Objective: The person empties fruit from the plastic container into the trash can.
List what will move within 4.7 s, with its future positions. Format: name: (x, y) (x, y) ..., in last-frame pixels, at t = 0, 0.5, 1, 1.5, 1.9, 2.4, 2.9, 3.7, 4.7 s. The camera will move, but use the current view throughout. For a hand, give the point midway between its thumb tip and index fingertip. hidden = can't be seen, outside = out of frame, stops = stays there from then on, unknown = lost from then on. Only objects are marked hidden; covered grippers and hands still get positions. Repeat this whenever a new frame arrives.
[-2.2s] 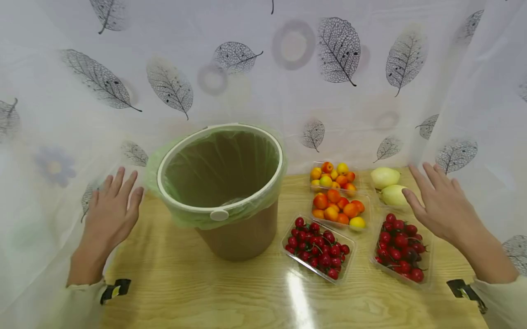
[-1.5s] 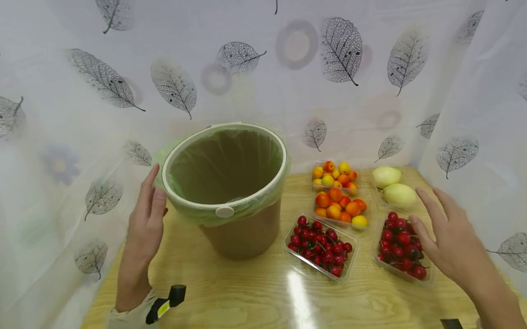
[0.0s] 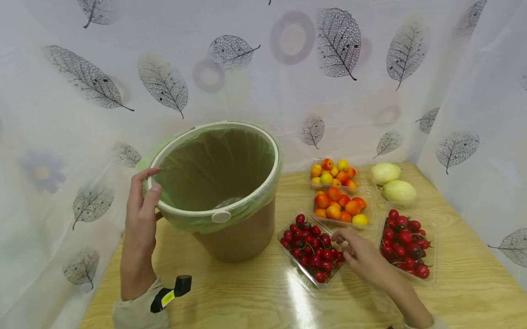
clear plastic cherry container: (313, 250) (311, 251) (305, 267) (309, 270) (325, 253) (340, 224) (346, 187) (322, 127) (277, 105)
bunch of red cherries: (312, 249) (310, 250) (304, 264) (307, 266) (324, 250) (339, 222) (347, 186) (320, 126) (278, 107)
right hand: (337, 246) (333, 246) (328, 254) (331, 258) (354, 247) (369, 225) (383, 191) (356, 134) (301, 119)

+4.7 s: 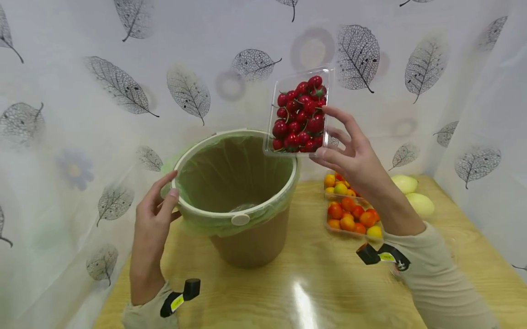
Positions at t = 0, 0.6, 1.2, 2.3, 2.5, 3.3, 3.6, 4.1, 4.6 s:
clear plastic cherry container: (300, 114) (291, 112) (291, 110) (285, 115) (318, 137) (338, 219) (330, 253) (325, 279) (325, 277)
bunch of red cherries: (300, 116) (291, 115) (291, 113) (243, 204) stops
right hand: (322, 128) (301, 133) (294, 140) (295, 149) (322, 155) (370, 234) (355, 253) (352, 263) (392, 259)

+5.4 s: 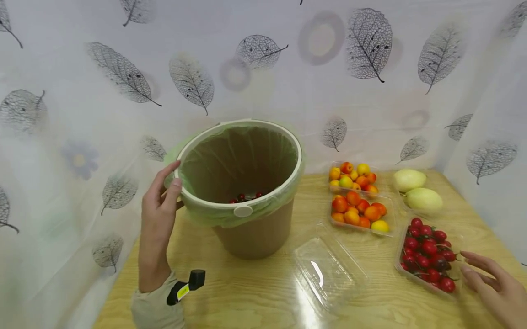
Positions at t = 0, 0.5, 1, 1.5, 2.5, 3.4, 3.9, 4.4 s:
clear plastic cherry container: (430, 257) (434, 259) (438, 264) (447, 260) (440, 232) (414, 186) (385, 158) (359, 129)
bunch of red cherries: (428, 254) (435, 258) (436, 263) (447, 259) (443, 233) (418, 188) (385, 157) (355, 126)
right hand: (463, 256) (448, 255) (456, 257) (477, 257) (472, 234) (454, 186) (420, 155) (384, 127)

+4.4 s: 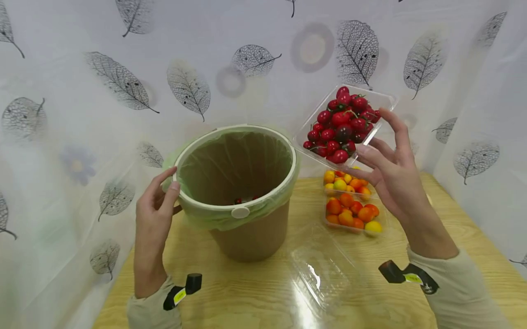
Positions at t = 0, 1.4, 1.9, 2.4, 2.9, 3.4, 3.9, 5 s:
clear plastic cherry container: (345, 129) (300, 114) (284, 113) (269, 121) (289, 115) (360, 125) (417, 187) (430, 262)
bunch of red cherries: (342, 125) (296, 121) (282, 141) hidden hidden hidden hidden hidden
right hand: (372, 129) (295, 128) (285, 132) (270, 144) (296, 138) (379, 152) (451, 211) (467, 269)

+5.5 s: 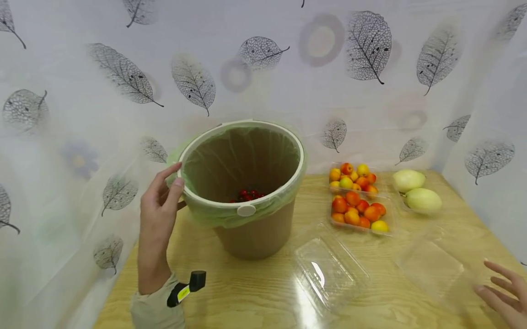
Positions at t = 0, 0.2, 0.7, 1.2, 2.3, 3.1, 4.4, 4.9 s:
clear plastic apricot container: (361, 214) (361, 214) (361, 214) (361, 214) (364, 210) (372, 161) (312, 113) (293, 113)
bunch of orange apricots: (359, 211) (359, 211) (359, 211) (359, 211) (362, 208) (369, 157) (309, 111) (291, 118)

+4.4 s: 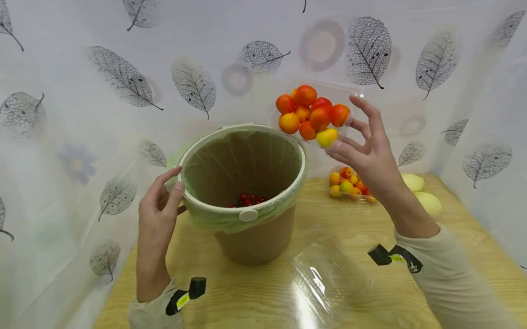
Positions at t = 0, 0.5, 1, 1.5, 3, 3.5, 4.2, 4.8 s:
clear plastic apricot container: (318, 114) (299, 115) (295, 113) (287, 116) (363, 166) (328, 204) (325, 214) (323, 217)
bunch of orange apricots: (311, 114) (293, 121) (292, 122) (278, 140) (248, 198) stops
right hand: (343, 121) (318, 131) (308, 134) (303, 137) (390, 171) (347, 194) (348, 214) (377, 194)

